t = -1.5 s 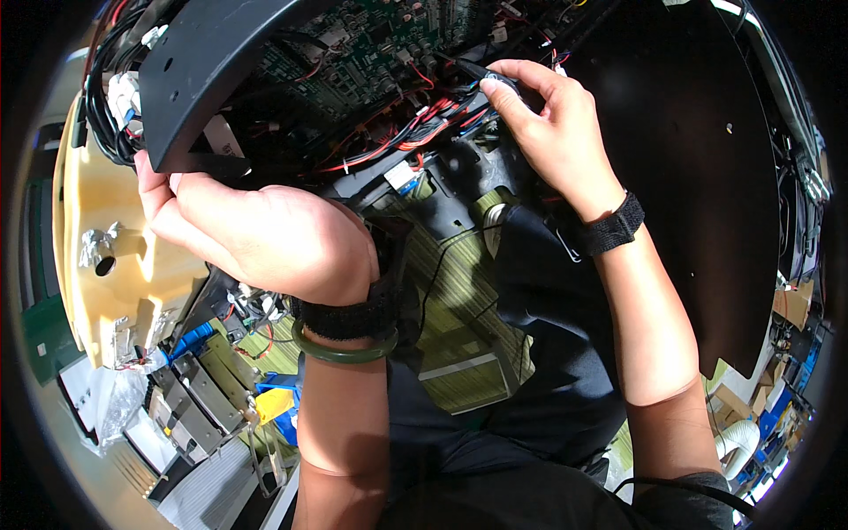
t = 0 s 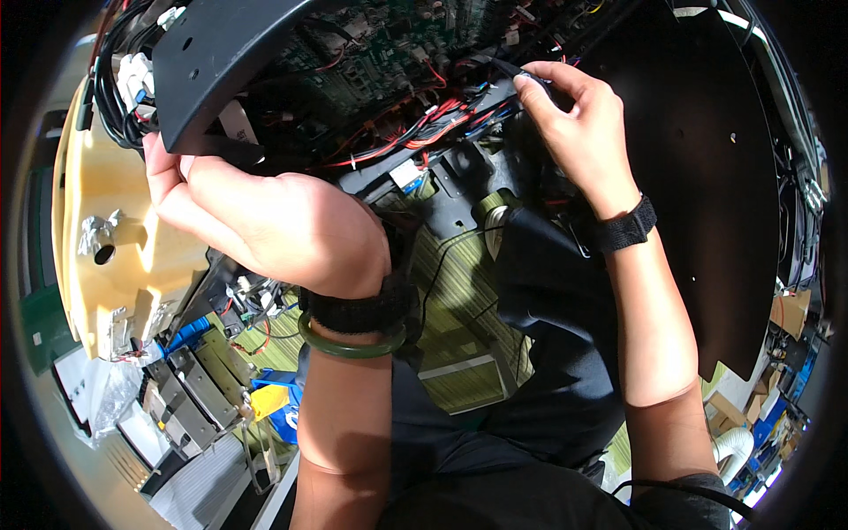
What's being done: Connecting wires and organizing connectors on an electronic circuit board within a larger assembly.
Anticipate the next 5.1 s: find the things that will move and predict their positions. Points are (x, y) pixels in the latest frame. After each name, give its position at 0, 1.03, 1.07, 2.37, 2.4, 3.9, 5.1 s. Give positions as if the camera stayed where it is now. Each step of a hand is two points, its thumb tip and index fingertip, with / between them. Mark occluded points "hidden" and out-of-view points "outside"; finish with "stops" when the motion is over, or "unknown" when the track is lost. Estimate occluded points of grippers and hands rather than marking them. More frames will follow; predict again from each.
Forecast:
black tweezers: (527, 77) (488, 104) (483, 106) (476, 107) (475, 107) (483, 110) (416, 117)
left hand: (196, 170)/(189, 134) (229, 200)/(242, 189) (227, 202)/(244, 195) (396, 121)/(394, 114) (397, 121)/(390, 115) (382, 120)/(392, 113) (379, 129)/(387, 122)
right hand: (523, 80)/(528, 71) (488, 108)/(492, 103) (482, 115)/(487, 110) (473, 114)/(481, 109) (472, 116)/(480, 111) (490, 113)/(504, 116) (428, 131)/(423, 113)

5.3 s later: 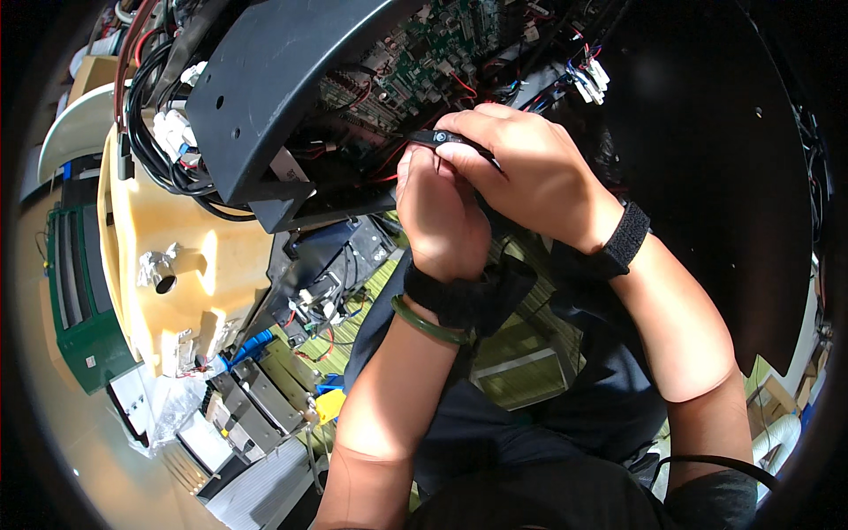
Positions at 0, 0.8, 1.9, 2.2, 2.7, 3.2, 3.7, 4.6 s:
left hand: (430, 142)/(444, 136) (382, 166)/(387, 152) (379, 164)/(373, 149) (381, 164)/(373, 149) (386, 167)/(373, 148) stops

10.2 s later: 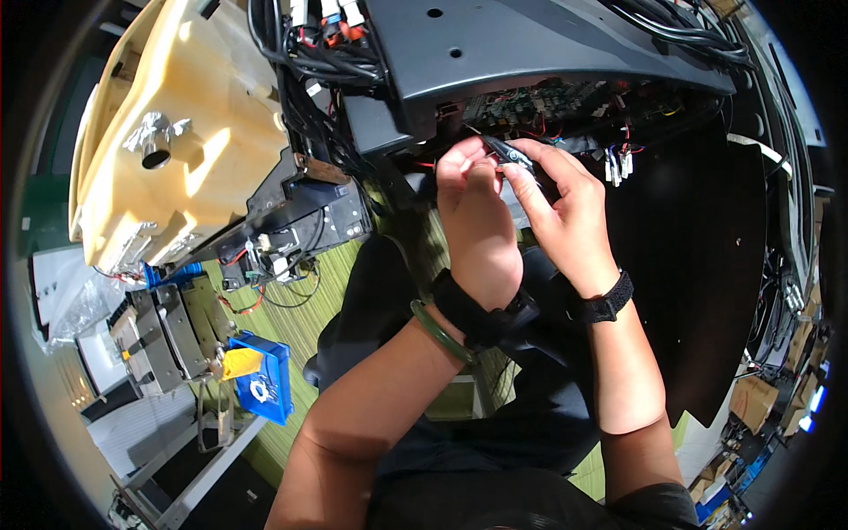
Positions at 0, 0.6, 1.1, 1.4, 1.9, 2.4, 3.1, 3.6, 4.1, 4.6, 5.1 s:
black tweezers: (513, 155) (529, 152) (540, 149) (540, 146) (544, 143) (545, 142) (555, 135) (553, 135) (539, 149) (555, 153) (567, 157)
left hand: (483, 156)/(484, 140) (517, 167)/(526, 154) (537, 161)/(542, 156) (544, 157)/(551, 161) (551, 156)/(554, 161) (550, 156)/(553, 156) (558, 152)/(560, 156) (557, 152)/(560, 154) (549, 162)/(551, 163) (564, 165)/(567, 165) (583, 169)/(576, 165)
right hand: (512, 169)/(516, 145) (530, 167)/(531, 146) (541, 168)/(542, 144) (545, 170)/(546, 145) (548, 168)/(549, 141) (548, 167)/(549, 138) (557, 165)/(559, 133) (552, 160)/(555, 135) (539, 169)/(541, 148) (550, 164)/(554, 150) (557, 165)/(561, 154)

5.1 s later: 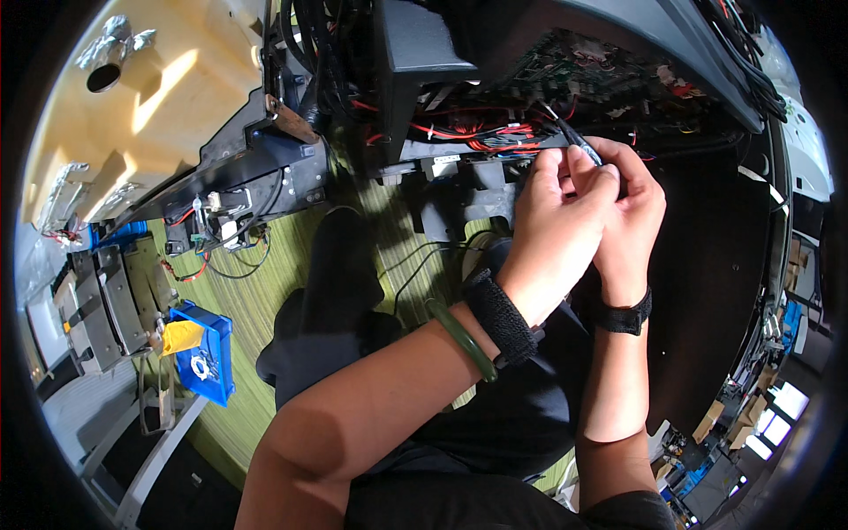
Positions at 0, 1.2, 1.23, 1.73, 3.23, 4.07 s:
black tweezers: (587, 150) (604, 150) (609, 151) (615, 141) (606, 147) (598, 148)
left hand: (608, 167)/(598, 161) (629, 195)/(604, 166) (629, 196)/(603, 166) (628, 191)/(601, 162) (610, 198)/(589, 174) (594, 191)/(583, 171)
right hand: (576, 156)/(579, 146) (590, 158)/(602, 146) (594, 157)/(607, 145) (604, 142)/(614, 134) (605, 151)/(606, 148) (596, 149)/(600, 149)

